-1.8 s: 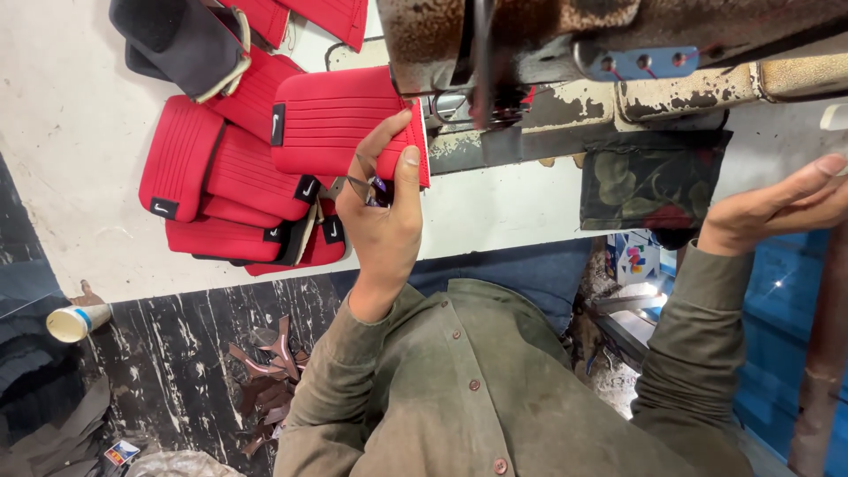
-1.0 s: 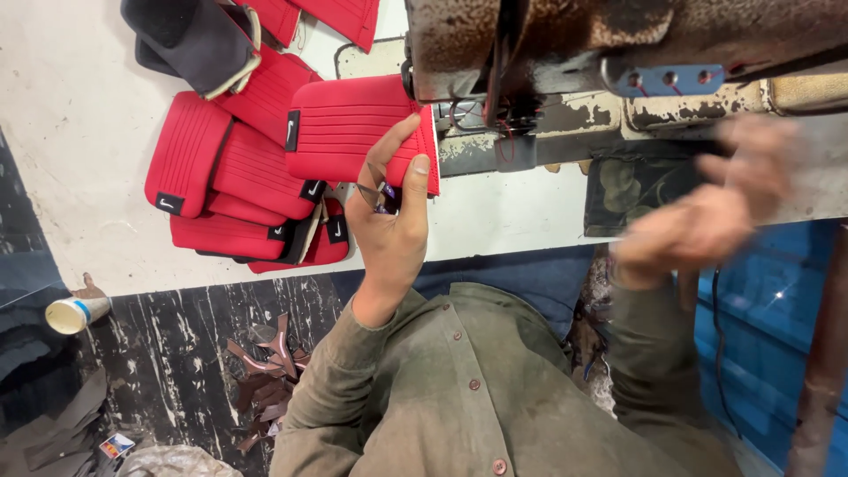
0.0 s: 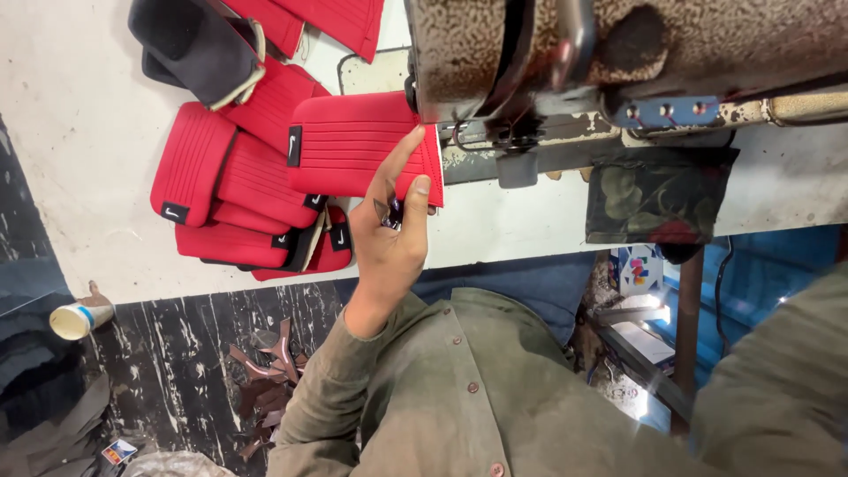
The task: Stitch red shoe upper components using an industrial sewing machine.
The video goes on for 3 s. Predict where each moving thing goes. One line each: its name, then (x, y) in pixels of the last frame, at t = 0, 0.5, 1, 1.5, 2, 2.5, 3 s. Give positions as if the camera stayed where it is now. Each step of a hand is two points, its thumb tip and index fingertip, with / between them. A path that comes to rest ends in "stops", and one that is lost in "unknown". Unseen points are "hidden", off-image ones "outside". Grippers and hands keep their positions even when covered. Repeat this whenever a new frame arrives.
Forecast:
red ribbed shoe tongue: (363, 146) (370, 144) (369, 151) (364, 141) (359, 129) (358, 122) (359, 111)
purple-handled thread snips: (392, 215) (405, 211) (378, 219) (373, 208) (367, 194) (365, 186) (361, 177)
left hand: (427, 178)/(416, 132) (434, 180)/(418, 138) (414, 186)/(390, 151) (412, 178)/(386, 144) (410, 163)/(383, 127) (408, 156)/(383, 118) (406, 148)/(385, 112)
right hand: (653, 197)/(659, 170) (463, 175)/(450, 171) (463, 187)/(456, 193) (459, 178)/(451, 187) (457, 173)/(450, 185) (454, 165)/(446, 179) (452, 161)/(441, 174)

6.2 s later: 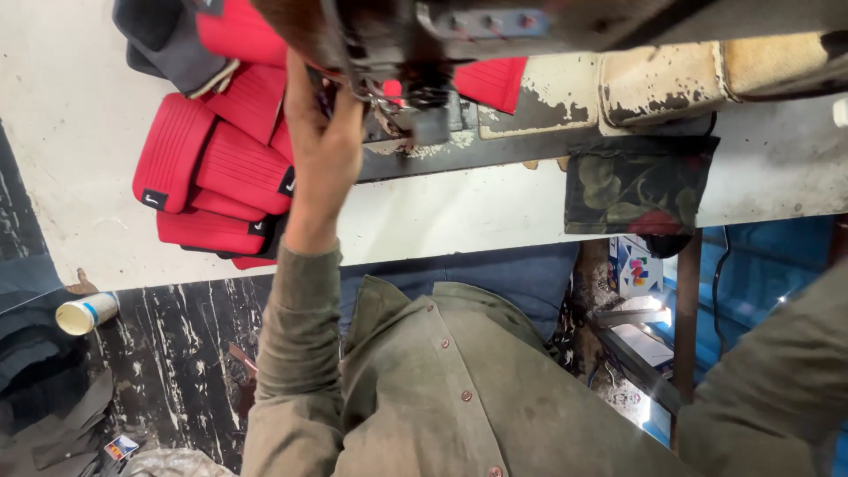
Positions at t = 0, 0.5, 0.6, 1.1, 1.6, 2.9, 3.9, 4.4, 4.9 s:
red ribbed shoe tongue: (246, 29) (238, 23) (237, 22) (232, 18) (232, 18) (325, 179) (317, 203) (305, 201) (297, 204)
purple-handled thread snips: (325, 93) (283, 72) (276, 69) (245, 53) (232, 169) hidden (279, 200) (295, 199) (297, 203)
left hand: (355, 71)/(332, 17) (300, 93)/(299, 88) (276, 47)/(266, 40) (270, 39)/(237, 15) (254, 153)/(229, 133) (266, 151)/(275, 135) (306, 197)/(296, 171) (308, 208)/(302, 180) (303, 209)/(306, 189)

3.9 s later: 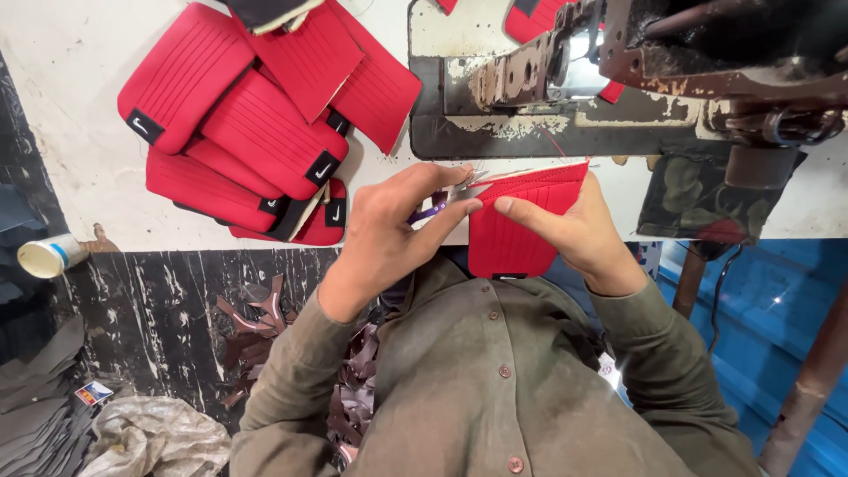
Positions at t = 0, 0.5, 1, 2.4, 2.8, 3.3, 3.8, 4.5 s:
purple-handled thread snips: (440, 203) (461, 204) (460, 208) (461, 212) (420, 181) (453, 212) (455, 215) (445, 214)
left hand: (474, 203)/(465, 171) (474, 216)/(474, 183) (466, 215)/(475, 194) (462, 222)/(475, 195) (434, 188)/(437, 166) (467, 223)/(470, 191) (465, 225)/(473, 193) (467, 222)/(474, 206)
right hand: (506, 204)/(502, 170) (510, 212)/(497, 187) (506, 217)/(493, 203) (503, 223)/(493, 212) (508, 219)/(490, 199) (507, 220)/(494, 201) (508, 224)/(489, 206) (506, 225)/(493, 209)

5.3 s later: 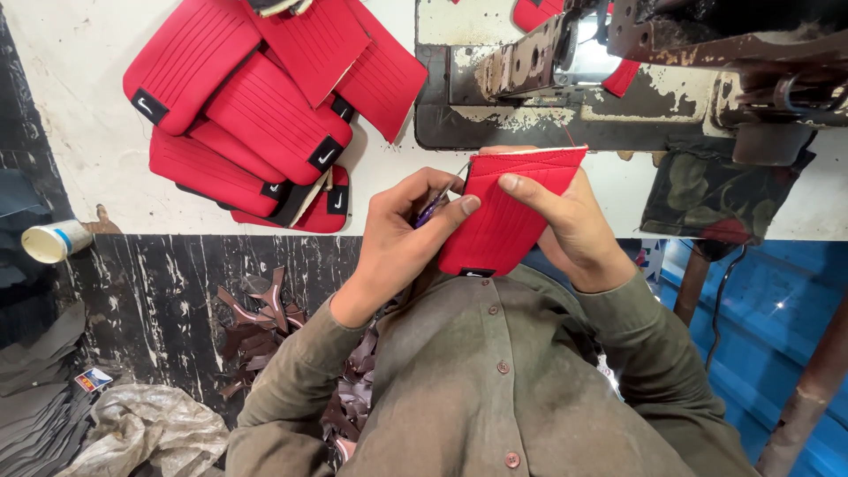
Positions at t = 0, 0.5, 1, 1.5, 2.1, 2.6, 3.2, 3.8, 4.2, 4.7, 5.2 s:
red ribbed shoe tongue: (507, 212) (452, 181) (453, 12) stops
purple-handled thread snips: (439, 201) (383, 168) (315, 5) (204, 15) (408, 194) (460, 189) (452, 169) (459, 163) (438, 151) (473, 173) (489, 22)
black padded shoe tongue: (278, 5) (278, 5) (278, 5) outside outside stops
red ribbed shoe tongue: hidden hidden hidden hidden (482, 203) (513, 217) (522, 195) (521, 196) (509, 183) (453, 87) outside
left hand: (472, 206)/(464, 198) (411, 165)/(404, 170) outside outside (453, 199)/(446, 178) (500, 188)/(500, 161) (503, 167)/(495, 155) (506, 168)/(495, 156) (494, 151)/(489, 139) (508, 148)/(453, 81) (549, 19)/outside
right hand: (509, 178)/(490, 153) (593, 131)/(574, 122) (547, 160)/(525, 133) (515, 176)/(497, 164) (502, 201)/(494, 177) (554, 195)/(544, 181) (561, 193)/(561, 171) (560, 185)/(560, 169) (564, 185)/(549, 165) (535, 140)/(516, 121) (572, 73)/(547, 75)

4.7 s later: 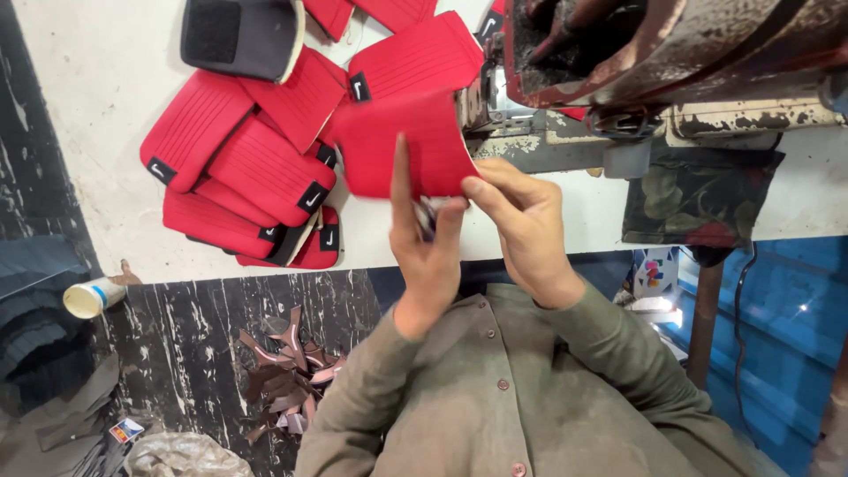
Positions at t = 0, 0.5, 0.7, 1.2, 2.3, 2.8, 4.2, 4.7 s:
purple-handled thread snips: (425, 219) (425, 91) (429, 95) (418, 97) (416, 106) (425, 106) (426, 97) (418, 86)
red ribbed shoe tongue: (401, 146) (427, 34) (425, 38) (434, 46) (420, 48) (432, 46) (420, 56) (414, 49)
left hand: (454, 195)/(400, 141) (477, 82)/(474, 60) (478, 89)/(478, 70) (469, 99)/(469, 76) (470, 100)/(465, 72) (477, 101)/(474, 71) (467, 87)/(471, 72) (460, 76)/(460, 52)
right hand: (482, 184)/(465, 167) (507, 123)/(489, 125) (512, 123)/(487, 129) (509, 125)/(486, 134) (614, 111)/(645, 90) (667, 150)/(656, 142) (593, 157)/(596, 135) (537, 87)/(533, 58)

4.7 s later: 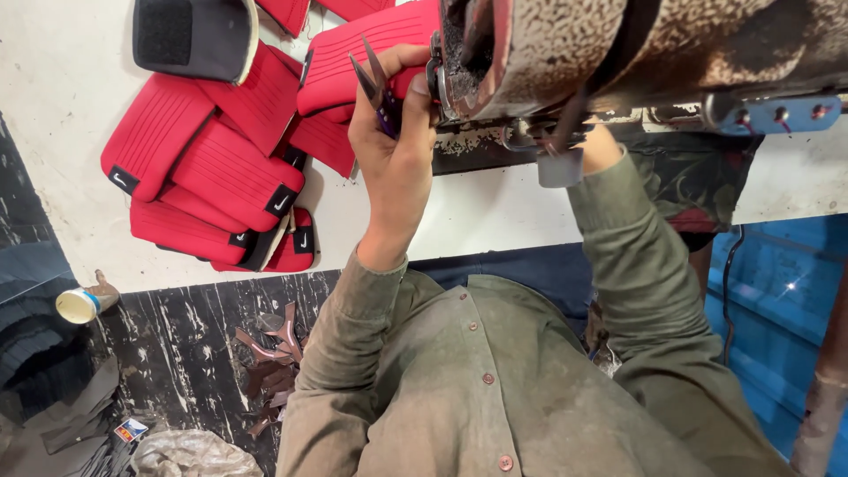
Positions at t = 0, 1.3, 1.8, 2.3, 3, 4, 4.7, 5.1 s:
purple-handled thread snips: (380, 94) hidden (364, 29) (300, 12) (320, 141) (326, 99) (342, 168) (344, 168)
red ribbed shoe tongue: (371, 57) (361, 66) (370, 66) (380, 66) (380, 66) (375, 166) (407, 189) (410, 190)
left hand: (422, 82)/(420, 56) (396, 82)/(392, 53) (400, 32)/(358, 18) (344, 8)/(322, 11) (323, 144)/(310, 116) (395, 117)/(368, 96) (398, 158)/(394, 127) (408, 161)/(395, 125)
right hand: (515, 81)/(509, 51) (592, 107)/(595, 89) unknown

